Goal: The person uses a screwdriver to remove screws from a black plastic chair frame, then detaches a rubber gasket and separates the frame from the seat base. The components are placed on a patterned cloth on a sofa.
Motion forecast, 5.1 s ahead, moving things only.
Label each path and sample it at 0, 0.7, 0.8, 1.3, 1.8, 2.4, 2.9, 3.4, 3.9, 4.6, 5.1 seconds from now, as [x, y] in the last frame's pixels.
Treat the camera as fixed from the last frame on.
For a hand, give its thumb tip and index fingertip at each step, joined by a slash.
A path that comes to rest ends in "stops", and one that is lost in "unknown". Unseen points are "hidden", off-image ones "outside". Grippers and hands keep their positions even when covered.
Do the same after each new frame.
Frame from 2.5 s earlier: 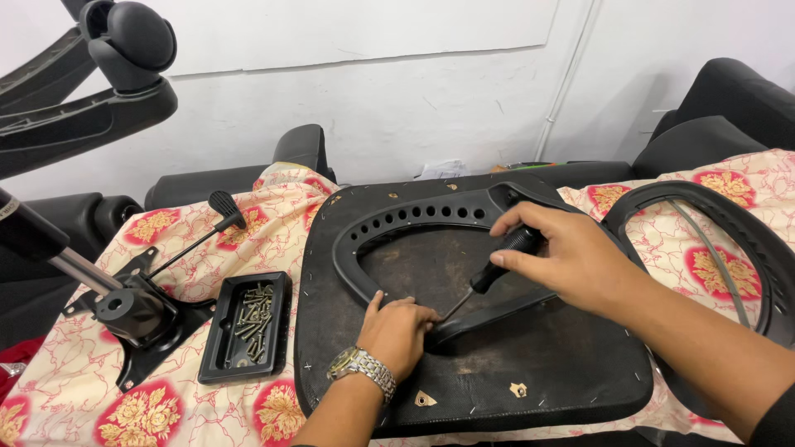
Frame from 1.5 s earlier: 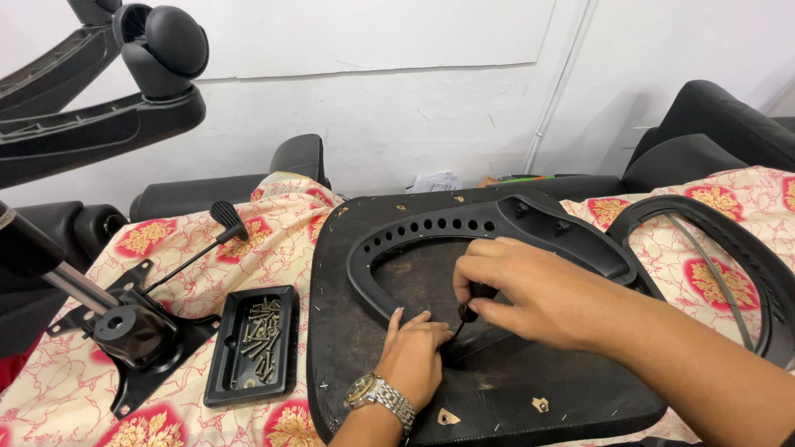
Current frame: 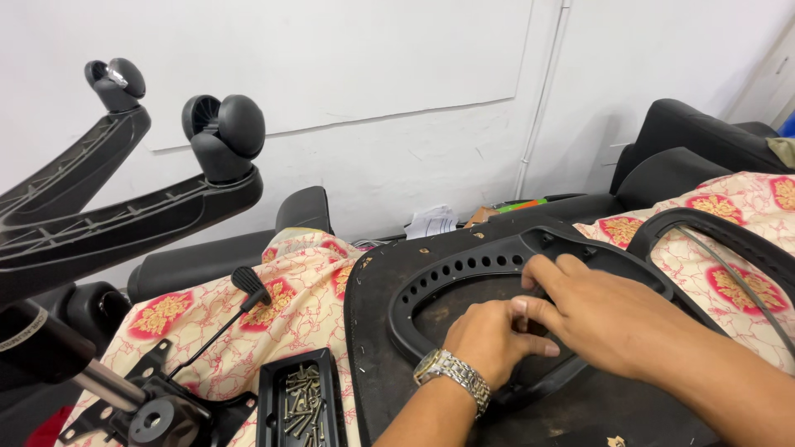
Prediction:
black-handled screwdriver: [537, 325] [540, 322] [541, 323] [528, 322] [533, 329] [539, 321] [555, 320] [543, 329] [532, 330] [549, 340] [557, 338]
black plastic armrest frame with holes: [499, 261] [499, 261] [499, 261] [499, 261] [499, 261] [517, 252] [515, 257] [501, 258] stops
left hand: [553, 354]/[516, 343] [540, 348]/[520, 334] [546, 347]/[519, 334] [525, 335]/[524, 316] [545, 348]/[525, 335] [510, 407]/[499, 367] [504, 426]/[495, 383] [504, 425]/[501, 378] [507, 425]/[504, 370] [510, 423]/[507, 373] [509, 418]/[504, 369]
right hand: [531, 306]/[542, 291] [516, 296]/[499, 272] [531, 299]/[536, 275] [536, 311]/[513, 286] [523, 306]/[495, 274] [556, 313]/[524, 304] [536, 317]/[501, 291] [538, 331]/[526, 327] [531, 340]/[508, 327] [533, 295]/[510, 250] [546, 320]/[507, 286]

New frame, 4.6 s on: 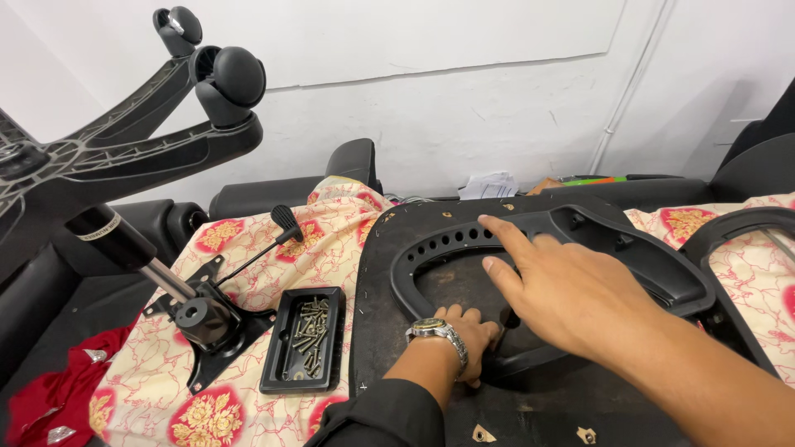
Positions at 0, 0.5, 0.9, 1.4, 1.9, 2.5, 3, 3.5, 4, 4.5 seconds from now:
black-handled screwdriver: [508, 317] [511, 315] [513, 308] [579, 274] [568, 284] [578, 311] [546, 277] [482, 280] [455, 279] [434, 280]
black plastic armrest frame with holes: [497, 232] [496, 230] [495, 228] [518, 234] [518, 229] [523, 231] [510, 230] [490, 231] [478, 229] [471, 226]
left hand: [477, 389]/[491, 346] [477, 384]/[489, 342] [476, 383]/[487, 342] [488, 374]/[495, 322] [485, 321]/[485, 318] [447, 298]/[456, 288] [455, 357]/[439, 270] [456, 363]/[441, 310] [451, 359]/[444, 309] [445, 355]/[442, 308]
right hand: [499, 269]/[497, 223] [500, 294]/[479, 257] [506, 296]/[485, 259] [602, 250]/[589, 238] [600, 261]/[586, 258] [619, 299]/[605, 294] [558, 268]/[553, 241] [489, 280]/[485, 247] [454, 275]/[452, 241] [432, 286]/[430, 260]

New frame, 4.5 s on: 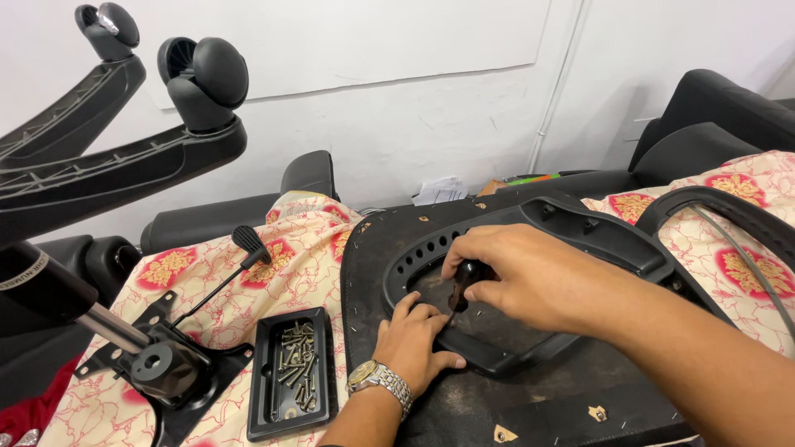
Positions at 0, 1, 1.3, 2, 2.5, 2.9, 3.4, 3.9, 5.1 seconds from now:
black plastic armrest frame with holes: [470, 232] [458, 242] [457, 244] [459, 237] [454, 240] [456, 237] [444, 237] [453, 235] [450, 240]
left hand: [460, 368]/[447, 319] [447, 371]/[437, 321] [449, 370]/[448, 319] [455, 372]/[445, 328] [449, 352]/[442, 325] [449, 352]/[444, 326] [463, 367]/[443, 343] [456, 358]/[457, 349] [460, 360]/[453, 358]
right hand: [463, 298]/[452, 270] [456, 258]/[456, 242] [464, 285]/[437, 245] [441, 255]/[442, 229] [455, 279]/[439, 246] [455, 260]/[458, 230] [460, 266]/[467, 250] [466, 293]/[443, 251] [459, 281]/[446, 260]

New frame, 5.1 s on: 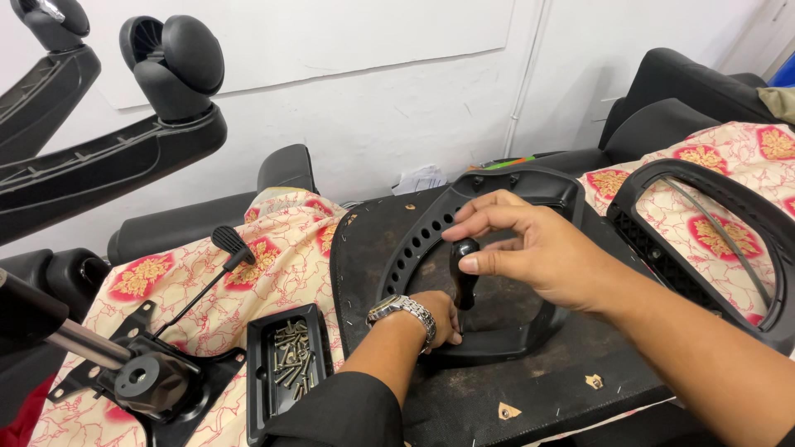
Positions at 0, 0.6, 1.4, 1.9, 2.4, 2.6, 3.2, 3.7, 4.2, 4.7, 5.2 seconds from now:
black-handled screwdriver: [465, 281] [473, 280] [491, 287] [495, 282] [518, 268] [559, 246] [587, 249] [593, 241] [564, 254] [537, 289] [505, 300]
black plastic armrest frame with holes: [442, 223] [444, 221] [448, 218] [450, 218] [454, 218] [464, 220] [457, 215] [445, 228] stops
left hand: [461, 342]/[453, 341] [461, 341]/[455, 338] [461, 344]/[455, 339] [462, 342]/[456, 339] [464, 331]/[453, 329] [472, 313]/[465, 313] [465, 377]/[430, 332] [543, 380]/[489, 362] [436, 314]/[400, 319] [454, 329]/[415, 328] [454, 329]/[418, 326]
right hand: [463, 262]/[447, 242] [467, 254]/[453, 236] [482, 249]/[488, 220] [498, 272]/[471, 232] [522, 250]/[502, 223] [565, 228]/[551, 207] [598, 242]/[578, 222] [595, 232]/[581, 213] [577, 239]/[565, 220] [546, 284]/[526, 262] [502, 268]/[481, 252]

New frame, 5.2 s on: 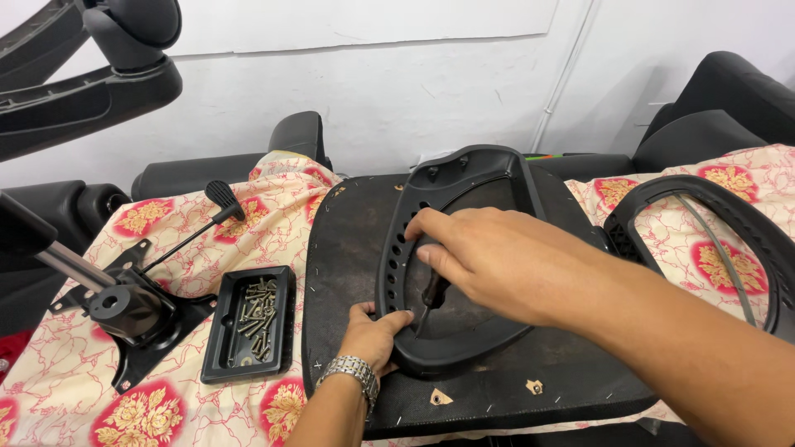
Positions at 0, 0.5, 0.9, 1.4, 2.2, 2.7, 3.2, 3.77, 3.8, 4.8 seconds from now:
black-handled screwdriver: [434, 288] [424, 298] [414, 293] [415, 291] [421, 287] [399, 280] [463, 265] [465, 270] [466, 270] [532, 255]
left hand: [409, 313]/[380, 305] [409, 313]/[378, 305] [408, 314]/[378, 307] [407, 314]/[377, 305] [408, 312]/[378, 305] [409, 311]/[376, 305] [408, 311]/[381, 306] [408, 311]/[379, 304] [408, 311]/[379, 304] [418, 335]/[414, 330]
right hand: [432, 256]/[424, 239] [446, 273]/[432, 242] [425, 276]/[431, 247] [418, 261]/[440, 239] [435, 263]/[444, 241] [380, 290]/[371, 238] [465, 223]/[495, 231] [470, 258]/[466, 225] [470, 256]/[473, 228] [534, 240]/[530, 221]

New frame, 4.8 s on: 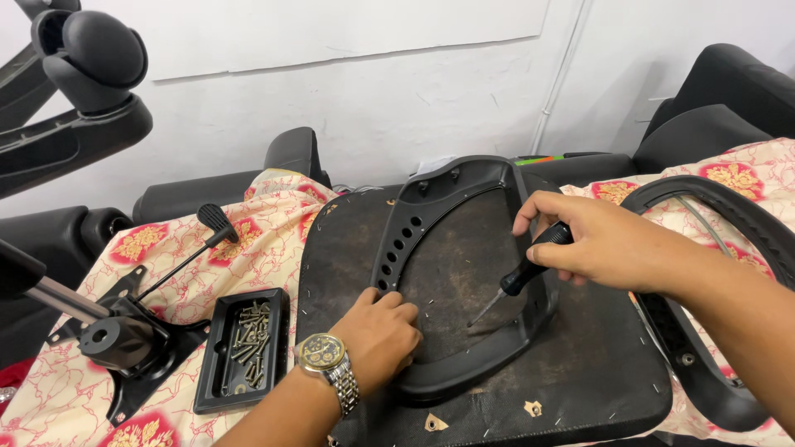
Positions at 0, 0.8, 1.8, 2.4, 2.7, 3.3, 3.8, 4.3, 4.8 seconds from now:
black-handled screwdriver: [522, 272] [555, 272] [521, 252] [452, 259] [414, 260] [400, 251] [387, 255] [391, 255] [399, 252]
black plastic armrest frame with holes: [406, 232] [413, 227] [391, 245] [389, 255] [387, 254] [380, 254] stops
left hand: [410, 356]/[407, 351] [434, 298]/[427, 301] [374, 290]/[352, 305] [398, 334]/[399, 311] [404, 329]/[409, 315] [401, 328]/[402, 319] [406, 342]/[400, 310] [412, 350]/[398, 319] [409, 350]/[395, 320]
right hand: [522, 256]/[518, 236] [555, 260]/[548, 244] [535, 237]/[537, 229] [460, 246]/[461, 229] [412, 253]/[416, 229] [389, 231]/[408, 220] [378, 233]/[374, 211] [377, 237]/[388, 205] [392, 219]/[403, 209]

